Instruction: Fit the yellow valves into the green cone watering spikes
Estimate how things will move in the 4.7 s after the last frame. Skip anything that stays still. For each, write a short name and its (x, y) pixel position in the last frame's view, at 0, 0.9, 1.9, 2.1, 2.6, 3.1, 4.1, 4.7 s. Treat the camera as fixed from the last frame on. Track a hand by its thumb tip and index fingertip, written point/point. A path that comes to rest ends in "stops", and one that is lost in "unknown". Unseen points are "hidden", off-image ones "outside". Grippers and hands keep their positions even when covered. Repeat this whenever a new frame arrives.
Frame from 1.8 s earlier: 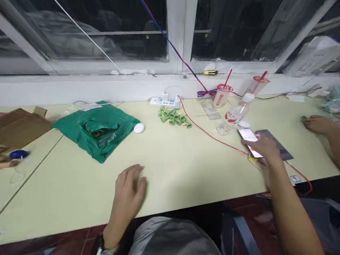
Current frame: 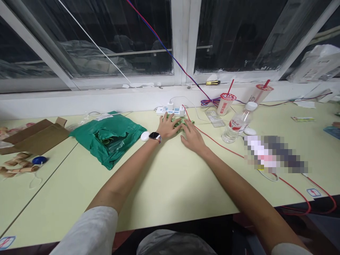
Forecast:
green cone watering spike: hidden hidden (201, 140) (194, 144) (183, 156) (186, 156) (202, 143) (206, 138)
bunch of green watering spikes: (180, 125) (179, 130) (176, 131) stops
small yellow valve: hidden hidden (194, 141) (188, 149) (178, 151) (179, 150) (169, 150) (159, 150)
left hand: (181, 125)/(181, 119) (179, 132)/(179, 126) (181, 152)/(185, 142) (185, 153)/(185, 145) (182, 151)/(183, 154) (182, 149)/(182, 155) (173, 145)/(171, 149) (155, 149)/(151, 153)
right hand: (182, 135)/(180, 124) (181, 135)/(182, 128) (198, 143)/(198, 137) (193, 147)/(192, 141) (182, 149)/(180, 144) (182, 147)/(180, 143) (199, 133)/(198, 130) (206, 141)/(205, 135)

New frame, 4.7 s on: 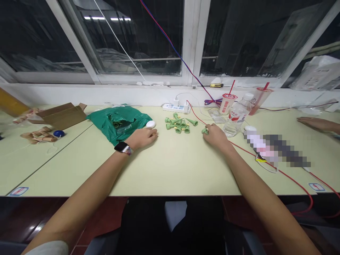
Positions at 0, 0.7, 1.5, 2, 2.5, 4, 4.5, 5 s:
green cone watering spike: (205, 131) (191, 122) (206, 140) stops
green cone watering spike: hidden hidden (182, 137) (180, 137) (177, 143) (204, 132) hidden hidden
small yellow valve: (160, 133) (151, 135) (150, 137) (150, 137) (150, 137) hidden hidden hidden
small yellow valve: hidden hidden (177, 136) (176, 136) (175, 137) (153, 136) stops
left hand: (157, 135)/(153, 139) (153, 138)/(151, 134) (179, 139)/(175, 138) (176, 140)/(177, 139) (177, 138)/(177, 140) (154, 138)/(153, 139) (153, 138)/(150, 136) (149, 140)/(149, 138)
right hand: (205, 133)/(205, 129) (196, 124)/(196, 120) (179, 134)/(184, 134) (176, 140)/(174, 131) (178, 135)/(174, 130) (204, 135)/(203, 130) (188, 136)/(184, 129) (191, 138)/(187, 133)

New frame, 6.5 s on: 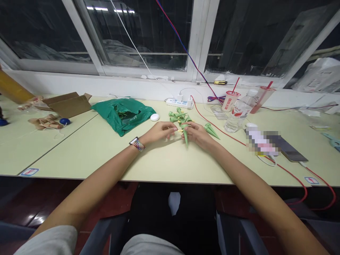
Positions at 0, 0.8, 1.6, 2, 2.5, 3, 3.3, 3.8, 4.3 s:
green cone watering spike: (185, 135) (190, 130) (215, 123) (213, 124) (217, 130) stops
green cone watering spike: hidden hidden hidden hidden (181, 126) (181, 135) (179, 132) (181, 132) (184, 138)
small yellow valve: (180, 131) (177, 128) (158, 130) (157, 128) hidden hidden hidden hidden hidden
left hand: (177, 129)/(177, 132) (179, 126)/(176, 129) (159, 131)/(157, 131) (157, 131)/(156, 130) (161, 128)/(164, 129) (170, 131)/(173, 128) (175, 133)/(178, 129) (179, 132)/(177, 132) (182, 133)/(182, 134)
right hand: (184, 128)/(182, 125) (187, 122)/(187, 117) (216, 128)/(215, 120) (213, 123)/(213, 118) (185, 133)/(178, 124) (185, 137)/(180, 132) (182, 134)/(179, 130) (180, 131)/(181, 125) (180, 130)/(179, 128)

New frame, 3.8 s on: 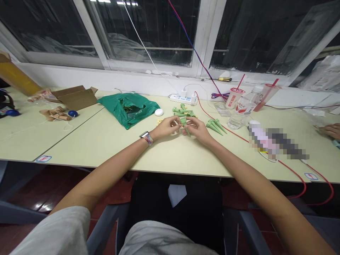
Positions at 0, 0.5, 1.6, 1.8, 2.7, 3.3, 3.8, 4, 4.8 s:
green cone watering spike: (185, 125) (188, 132) (189, 128) (188, 122) (214, 121) (210, 123) (219, 128) stops
green cone watering spike: hidden hidden hidden hidden hidden hidden (192, 117) (189, 116) (179, 135)
small yellow valve: (180, 126) (185, 127) (185, 124) (183, 125) (163, 122) (165, 121) hidden hidden hidden
left hand: (183, 126)/(181, 126) (186, 127)/(186, 128) (186, 124)/(186, 124) (187, 125)/(185, 128) (162, 122)/(164, 123) (169, 124)/(170, 123) (162, 123)/(166, 125) (163, 123)/(166, 125) (165, 127)/(168, 126)
right hand: (185, 125)/(185, 119) (184, 124)/(183, 123) (185, 120)/(184, 120) (185, 124)/(182, 120) (216, 122)/(217, 119) (216, 122)/(218, 118) (196, 125)/(193, 119) (192, 127)/(190, 118) (178, 136)/(176, 134)

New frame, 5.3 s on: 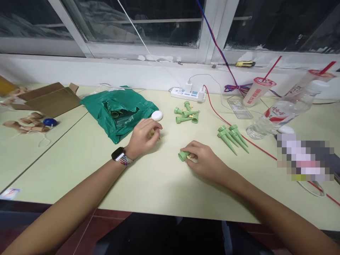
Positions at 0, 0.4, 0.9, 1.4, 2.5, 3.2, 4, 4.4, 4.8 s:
green cone watering spike: (184, 155) (196, 147) (190, 160) (191, 159) (199, 150) (221, 123) hidden hidden hidden
green cone watering spike: (193, 119) (193, 119) (193, 119) (193, 119) (193, 119) (193, 119) (193, 119) (195, 122) (190, 140)
small yellow valve: (191, 157) (185, 156) (178, 155) (181, 152) (152, 134) (154, 140) (151, 144) stops
left hand: (158, 130)/(161, 132) (148, 124)/(151, 125) (183, 163)/(182, 164) (184, 155)/(186, 154) (155, 125)/(155, 128) (154, 130)/(155, 134) (154, 129)/(156, 131) (154, 128)/(155, 131) (156, 130)/(154, 135)
right hand: (189, 159)/(179, 155) (187, 147)/(187, 143) (182, 153)/(179, 154) (184, 143)/(183, 149) (191, 137)/(190, 140) (218, 125)/(218, 120) (203, 125)/(198, 116) (202, 125)/(196, 122) (197, 134)/(198, 133)

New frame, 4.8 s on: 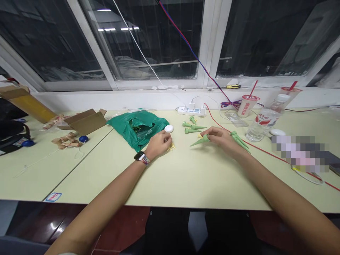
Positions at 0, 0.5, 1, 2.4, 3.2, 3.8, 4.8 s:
green cone watering spike: (201, 141) (212, 152) (202, 160) (229, 128) (228, 136) (227, 141) (227, 141)
green cone watering spike: (191, 131) (191, 131) (191, 131) (191, 131) (191, 131) (186, 140) (185, 153)
small yellow valve: hidden (210, 149) (197, 152) (167, 132) (171, 146) (172, 149) hidden
left hand: (171, 138)/(169, 143) (172, 138)/(171, 140) (199, 157)/(198, 154) (165, 130)/(167, 134) (172, 138)/(169, 144) (175, 141)/(174, 146) (180, 143)/(183, 144)
right hand: (206, 137)/(206, 136) (208, 134)/(207, 140) (196, 147)/(195, 141) (223, 128)/(226, 124) (211, 135)/(209, 132) (189, 141)/(183, 139) (190, 152)/(186, 147)

